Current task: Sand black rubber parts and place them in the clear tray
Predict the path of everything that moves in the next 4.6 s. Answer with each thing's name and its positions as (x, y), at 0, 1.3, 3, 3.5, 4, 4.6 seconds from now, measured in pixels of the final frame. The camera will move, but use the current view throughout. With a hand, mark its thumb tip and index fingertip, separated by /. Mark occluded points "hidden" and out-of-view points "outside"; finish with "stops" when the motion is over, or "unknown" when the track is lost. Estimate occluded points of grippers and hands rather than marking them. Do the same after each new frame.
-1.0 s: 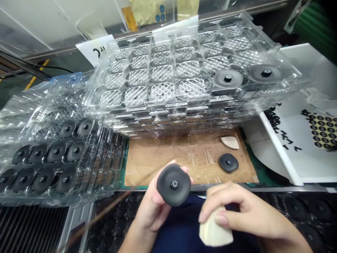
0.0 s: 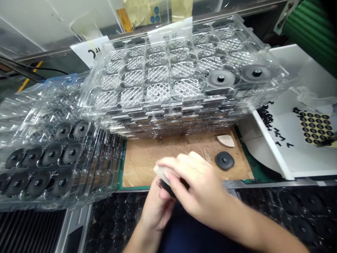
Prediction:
black rubber part: (171, 187) (176, 177) (175, 199) (156, 177) (162, 173) (172, 196)
cream wedge-shaped sanding sponge: (163, 174) (196, 176) hidden (181, 157) stops
left hand: (168, 184)/(171, 164) (164, 180)/(178, 161) (177, 190)/(183, 177) (142, 179)/(162, 162) (169, 189)/(134, 151) (179, 212)/(163, 154)
right hand: (169, 180)/(157, 177) (196, 171)/(188, 169) (171, 181)/(160, 188) (183, 157)/(181, 146) (192, 161)/(189, 159) (180, 202)/(181, 196)

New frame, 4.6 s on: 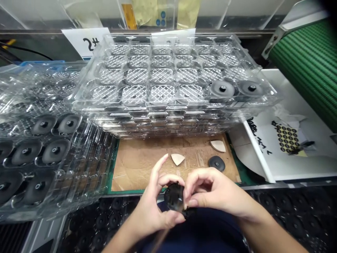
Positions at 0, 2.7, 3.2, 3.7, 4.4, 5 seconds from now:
black rubber part: (176, 199) hidden hidden outside (149, 160) (149, 152)
cream wedge-shaped sanding sponge: (177, 160) (177, 160) (177, 160) (177, 160) (172, 161) (154, 162)

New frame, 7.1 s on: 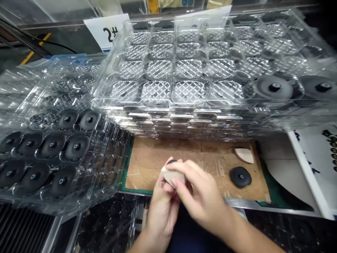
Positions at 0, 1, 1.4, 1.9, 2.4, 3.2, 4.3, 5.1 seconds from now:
black rubber part: (173, 169) (190, 188) (190, 186) (173, 172) (187, 185) (181, 179) (193, 182) (200, 192)
cream wedge-shaped sanding sponge: (172, 176) (198, 188) (201, 197) (194, 183) (194, 198) (208, 211) (221, 203) (198, 200)
left hand: (171, 180)/(169, 161) (185, 202)/(182, 168) (189, 198)/(180, 167) (165, 174)/(161, 159) (186, 188)/(177, 167) (178, 184)/(172, 161) (188, 186)/(191, 170) (205, 201)/(195, 170)
right hand: (184, 175)/(176, 167) (216, 196)/(200, 188) (211, 201)/(197, 199) (197, 175)/(191, 176) (198, 197)/(184, 200) (209, 205)/(202, 207) (222, 198)/(212, 194) (217, 216)/(201, 213)

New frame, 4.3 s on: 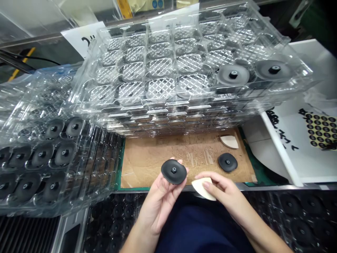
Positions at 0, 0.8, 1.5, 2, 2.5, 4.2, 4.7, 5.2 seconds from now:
black rubber part: (174, 171) (177, 178) (173, 180) (184, 193) (188, 208) (178, 200) (174, 194) hidden
cream wedge-shaped sanding sponge: (204, 188) (176, 185) (179, 202) (198, 190) hidden hidden (199, 179) (191, 176)
left hand: (167, 175)/(173, 161) (179, 185)/(175, 160) (180, 188)/(173, 162) (191, 210)/(183, 170) (192, 221)/(193, 179) (169, 203)/(181, 177) (163, 204)/(177, 172) (170, 212)/(185, 181)
right hand: (202, 182)/(195, 180) (186, 194)/(172, 193) (179, 198)/(166, 198) (204, 186)/(191, 184) (187, 195)/(169, 199) (181, 194)/(162, 203) (200, 174)/(193, 171) (178, 198)/(164, 200)

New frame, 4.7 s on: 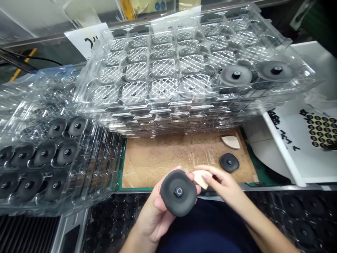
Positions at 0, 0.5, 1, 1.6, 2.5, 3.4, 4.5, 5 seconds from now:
black rubber part: (179, 193) hidden hidden (170, 189) (179, 198) (174, 181) (183, 203) (186, 195)
cream wedge-shaped sanding sponge: (202, 179) (193, 174) (181, 167) (195, 169) (170, 173) (174, 193) (187, 176) (174, 176)
left hand: (168, 202)/(181, 170) (175, 209)/(188, 179) unknown
right hand: (202, 174)/(195, 170) (184, 196)/(169, 198) (190, 174)/(174, 175) (198, 168)/(188, 161) (194, 191)/(175, 184) (178, 196)/(164, 191) (192, 174)/(183, 172) (188, 189)/(169, 192)

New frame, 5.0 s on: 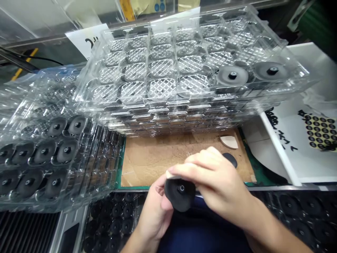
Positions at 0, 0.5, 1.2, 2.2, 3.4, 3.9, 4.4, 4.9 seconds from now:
black rubber part: (181, 192) (176, 185) (170, 175) (175, 197) (158, 199) (148, 215) outside outside
cream wedge-shaped sanding sponge: (171, 174) (165, 175) (157, 178) hidden (181, 159) stops
left hand: (176, 194)/(183, 174) (169, 192)/(174, 168) (167, 190)/(168, 162) (158, 194)/(182, 172) (161, 223)/(145, 180) (128, 229)/(136, 224) outside outside
right hand: (181, 185)/(164, 188) (173, 182)/(157, 188) (177, 183)/(164, 176) (173, 182)/(161, 190) (171, 202)/(162, 193) (151, 220)/(161, 216) (155, 201)/(162, 192) (150, 206)/(157, 200)

